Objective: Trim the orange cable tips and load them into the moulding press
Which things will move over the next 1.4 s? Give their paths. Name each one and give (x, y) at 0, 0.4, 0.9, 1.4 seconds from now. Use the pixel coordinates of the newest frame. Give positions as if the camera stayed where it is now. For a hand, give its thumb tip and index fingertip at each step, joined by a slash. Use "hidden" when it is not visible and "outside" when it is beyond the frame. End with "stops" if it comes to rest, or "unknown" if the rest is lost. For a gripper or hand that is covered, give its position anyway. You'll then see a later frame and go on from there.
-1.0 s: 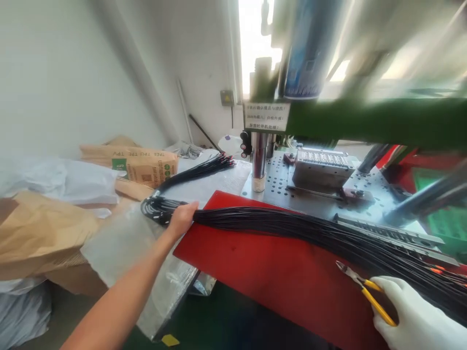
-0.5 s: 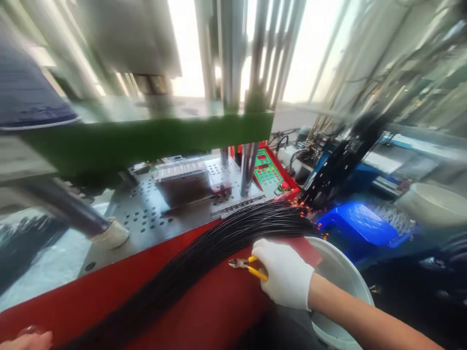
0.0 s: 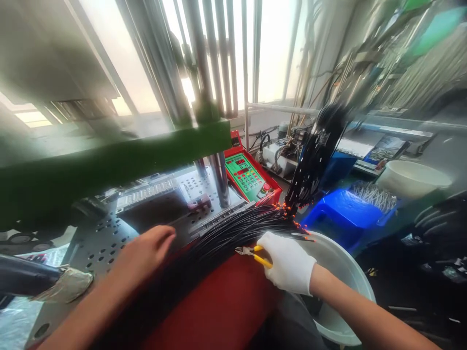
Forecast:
black cable bundle with orange tips: (186, 267) (201, 257) (197, 253) (193, 262)
left hand: (183, 235)/(185, 233) (211, 231)/(211, 234) (220, 226)/(220, 226) (217, 232)/(215, 230)
right hand: (271, 266)/(264, 255) (268, 264)/(259, 249) stops

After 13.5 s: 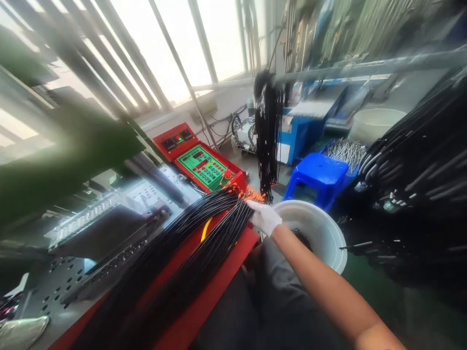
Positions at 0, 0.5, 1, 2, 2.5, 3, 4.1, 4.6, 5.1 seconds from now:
yellow-handled cutters: (207, 228) (207, 228) (207, 228) (218, 228) (300, 267) (329, 328) hidden hidden (315, 290)
black cable bundle with orange tips: (201, 267) (224, 233) (224, 233) (219, 205) (220, 230) (242, 216) (243, 209) (237, 208) (227, 242)
right hand: (247, 199)/(245, 198) (248, 230)/(244, 216) (247, 235)/(243, 224) (213, 258)/(211, 258) (291, 270)/(287, 257) (312, 328)/(316, 343) unknown

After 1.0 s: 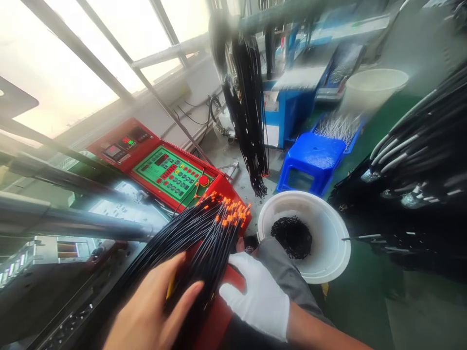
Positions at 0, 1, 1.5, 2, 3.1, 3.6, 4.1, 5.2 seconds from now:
yellow-handled cutters: (171, 286) (189, 280) outside outside hidden hidden (332, 349) (285, 269)
black cable bundle with orange tips: (204, 272) (154, 298) (173, 324) (219, 255) (213, 257) (202, 265) (203, 302) (207, 292)
left hand: (191, 294)/(184, 262) (193, 257)/(194, 245) (210, 269)/(211, 232) (235, 247)/(233, 224) (243, 250)/(244, 225) (267, 233)/(271, 221) (267, 219)/(263, 218) (229, 226)/(236, 220)
right hand: (230, 288)/(223, 270) (183, 335)/(182, 331) outside/(289, 328) outside unknown

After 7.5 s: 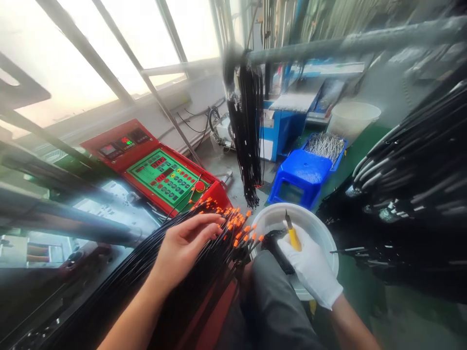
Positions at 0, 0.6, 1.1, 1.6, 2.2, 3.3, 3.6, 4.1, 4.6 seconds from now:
yellow-handled cutters: hidden (275, 275) (276, 276) (288, 269) (291, 268) (296, 255) (262, 253) (246, 250) (244, 251)
black cable bundle with orange tips: (201, 282) (211, 261) (207, 258) (205, 263) (206, 272) (214, 270) (210, 276) (200, 283) (197, 285)
left hand: (218, 230)/(222, 221) (234, 213)/(234, 216) (227, 216)/(232, 210) (226, 213)/(233, 210) (234, 221)/(230, 211) (239, 219)/(240, 220) (237, 221)/(241, 222) (231, 227)/(234, 226) (229, 228)/(228, 228)

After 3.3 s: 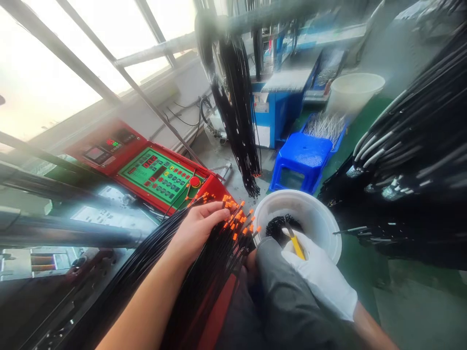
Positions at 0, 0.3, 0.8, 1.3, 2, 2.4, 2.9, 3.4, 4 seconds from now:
yellow-handled cutters: (295, 242) (258, 245) (243, 244) (240, 244) (241, 246) (241, 244) (237, 245) (273, 254) (300, 261)
black cable bundle with orange tips: (208, 267) (203, 275) (193, 282) (192, 285) (194, 285) (192, 285) (191, 287) (184, 304) (200, 272)
left hand: (231, 214)/(234, 214) (229, 216)/(234, 216) (223, 223)/(227, 222) (222, 224)/(222, 224) (224, 224)/(227, 221) (223, 224)/(226, 225) (223, 222)/(228, 222) (235, 246)/(242, 219) (225, 210)/(223, 206)
right hand: (287, 253)/(282, 239) (252, 258)/(252, 224) (241, 254)/(239, 223) (238, 255)/(237, 223) (240, 254)/(238, 225) (239, 252)/(236, 224) (226, 253)/(225, 237) unknown

